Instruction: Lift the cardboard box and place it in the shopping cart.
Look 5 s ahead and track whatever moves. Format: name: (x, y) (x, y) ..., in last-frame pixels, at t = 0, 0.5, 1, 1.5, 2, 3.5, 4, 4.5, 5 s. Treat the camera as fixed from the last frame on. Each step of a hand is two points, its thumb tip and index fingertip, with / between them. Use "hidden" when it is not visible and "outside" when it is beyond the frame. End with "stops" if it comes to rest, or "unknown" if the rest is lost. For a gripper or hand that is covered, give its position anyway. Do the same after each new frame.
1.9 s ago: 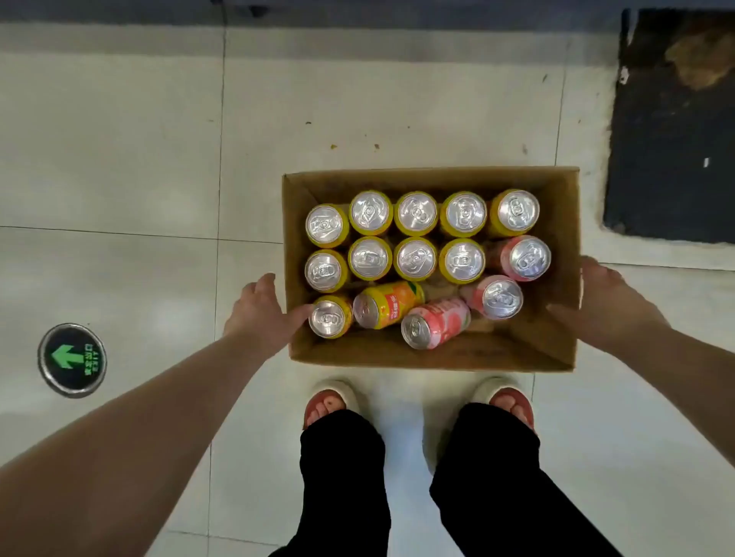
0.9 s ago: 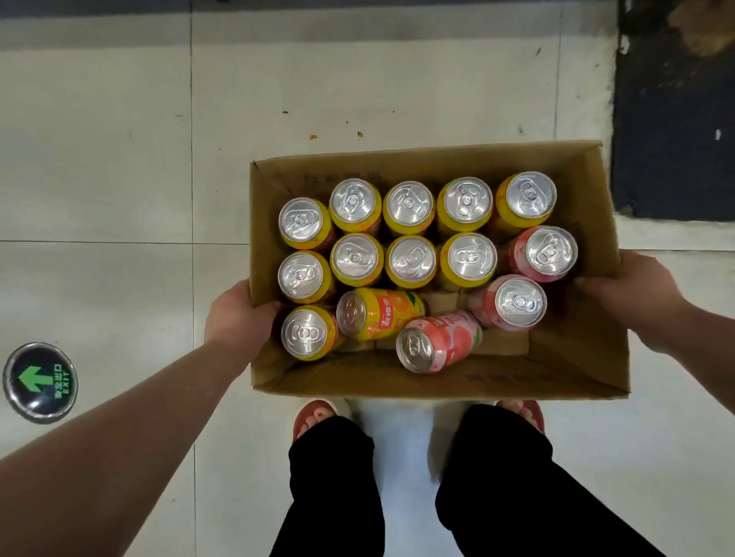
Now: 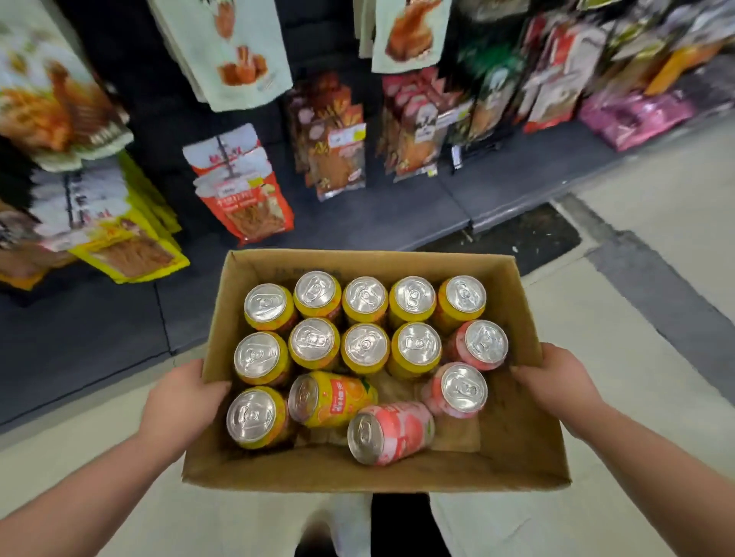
cardboard box: (373, 370) outside hidden hidden hidden hidden hidden hidden outside
left hand: (229, 377)/(224, 385) (383, 389)/(376, 398) outside unknown
right hand: (511, 366)/(511, 360) outside unknown

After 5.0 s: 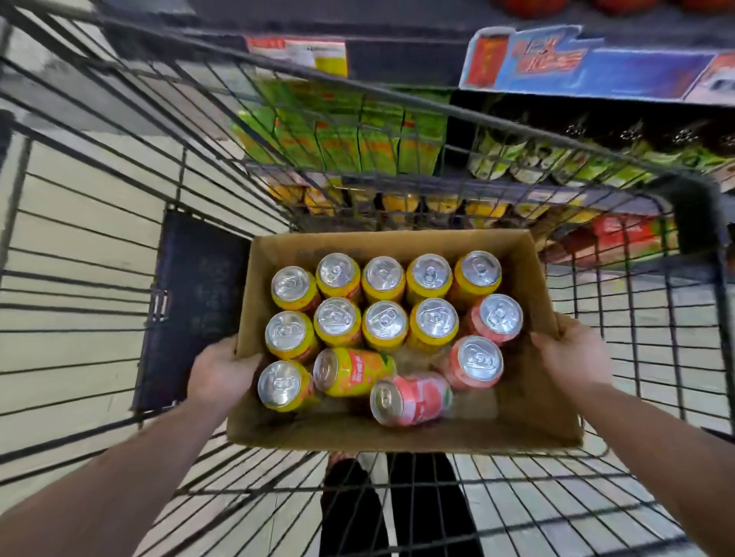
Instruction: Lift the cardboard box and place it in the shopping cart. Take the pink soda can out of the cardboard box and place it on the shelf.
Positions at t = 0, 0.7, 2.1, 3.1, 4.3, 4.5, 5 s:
pink soda can: (411, 399) (411, 399) (414, 388) (388, 475) hidden hidden hidden
pink soda can: (471, 364) (471, 364) (479, 376) (601, 464) hidden hidden hidden
left hand: (265, 349)/(261, 351) (264, 358)/(238, 323) (420, 415)/(395, 363) (397, 452)/(386, 340) unknown
right hand: (535, 333)/(533, 322) (519, 343)/(535, 316) (478, 399)/(482, 348) (595, 553)/(716, 443) unknown

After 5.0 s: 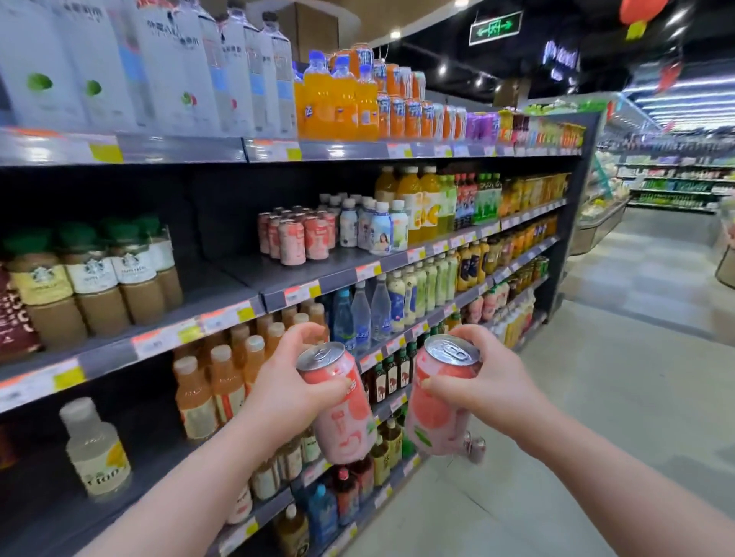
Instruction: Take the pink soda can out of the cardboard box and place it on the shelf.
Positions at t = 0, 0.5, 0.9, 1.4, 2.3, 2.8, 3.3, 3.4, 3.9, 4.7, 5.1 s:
pink soda can: (339, 403) (338, 316) (362, 261) (339, 239) (318, 237) (315, 238) (310, 239) (311, 240) stops
pink soda can: (442, 394) (400, 284) (381, 236) (353, 234) (340, 236) (339, 235) (340, 232) (341, 230) stops
left hand: (350, 378)/(330, 331) (341, 298)/(323, 271) (357, 256)/(341, 233) (332, 235)/(317, 213) (312, 237)/(302, 213) (309, 238)/(298, 215) (308, 239)/(296, 209) (309, 240)/(296, 211) (317, 258)/(289, 243) (313, 263)/(289, 249) (313, 263)/(288, 250)
right hand: (421, 381)/(441, 343) (387, 270)/(397, 249) (370, 227)/(375, 212) (342, 230)/(347, 218) (337, 238)/(338, 221) (334, 234)/(339, 219) (341, 224)/(339, 202) (340, 221)/(336, 202) (315, 240)/(289, 227) (308, 236)/(291, 225) (310, 236)/(293, 225)

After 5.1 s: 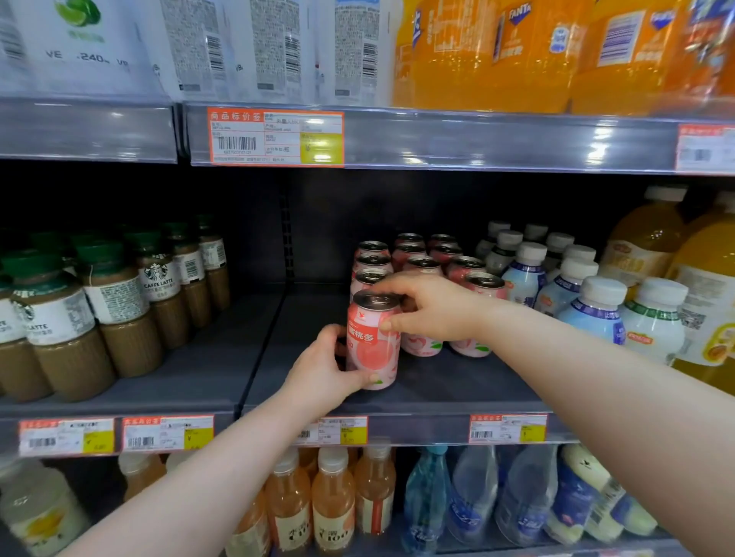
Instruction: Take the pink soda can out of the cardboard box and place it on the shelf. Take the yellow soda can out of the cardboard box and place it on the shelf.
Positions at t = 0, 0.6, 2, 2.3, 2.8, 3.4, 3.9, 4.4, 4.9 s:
left hand: (379, 371)/(351, 325) (222, 479)/(194, 437) unknown
right hand: (378, 322)/(363, 288) (275, 433)/(262, 394) outside outside outside outside outside outside outside

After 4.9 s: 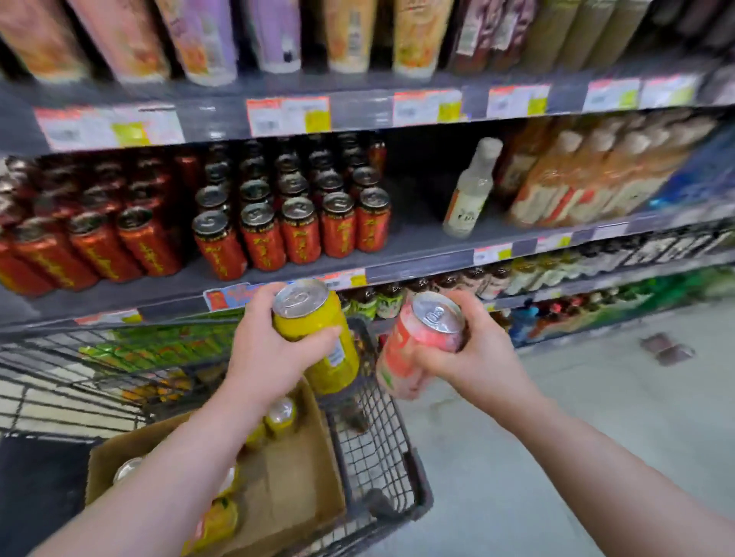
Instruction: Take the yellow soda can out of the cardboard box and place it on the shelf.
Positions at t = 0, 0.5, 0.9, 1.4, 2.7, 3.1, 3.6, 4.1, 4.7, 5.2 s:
pink soda can: (419, 345) outside outside outside outside outside outside stops
yellow soda can: (317, 336) (730, 316) outside outside outside outside (693, 16) (690, 13) (627, 1) outside
left hand: (338, 335)/(307, 293) outside outside outside outside outside (716, 5)/outside (708, 31)/outside (666, 62)/(636, 65) (668, 61)/(635, 59)
right hand: (405, 356)/(423, 311) outside outside outside outside outside outside (698, 12)/outside (631, 0)/outside (604, 11)/outside

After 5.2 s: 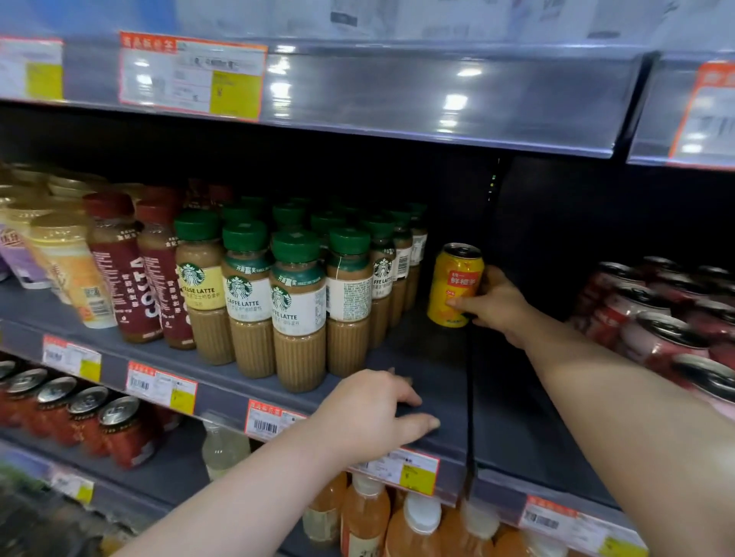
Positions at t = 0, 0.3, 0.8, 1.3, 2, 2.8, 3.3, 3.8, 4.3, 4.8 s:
left hand: (437, 412)/(427, 383) (437, 410)/(426, 384) (436, 412)/(420, 387) outside unknown
right hand: (445, 303)/(465, 271) (442, 302)/(470, 270) (463, 338)/(479, 294) outside outside outside outside outside outside outside

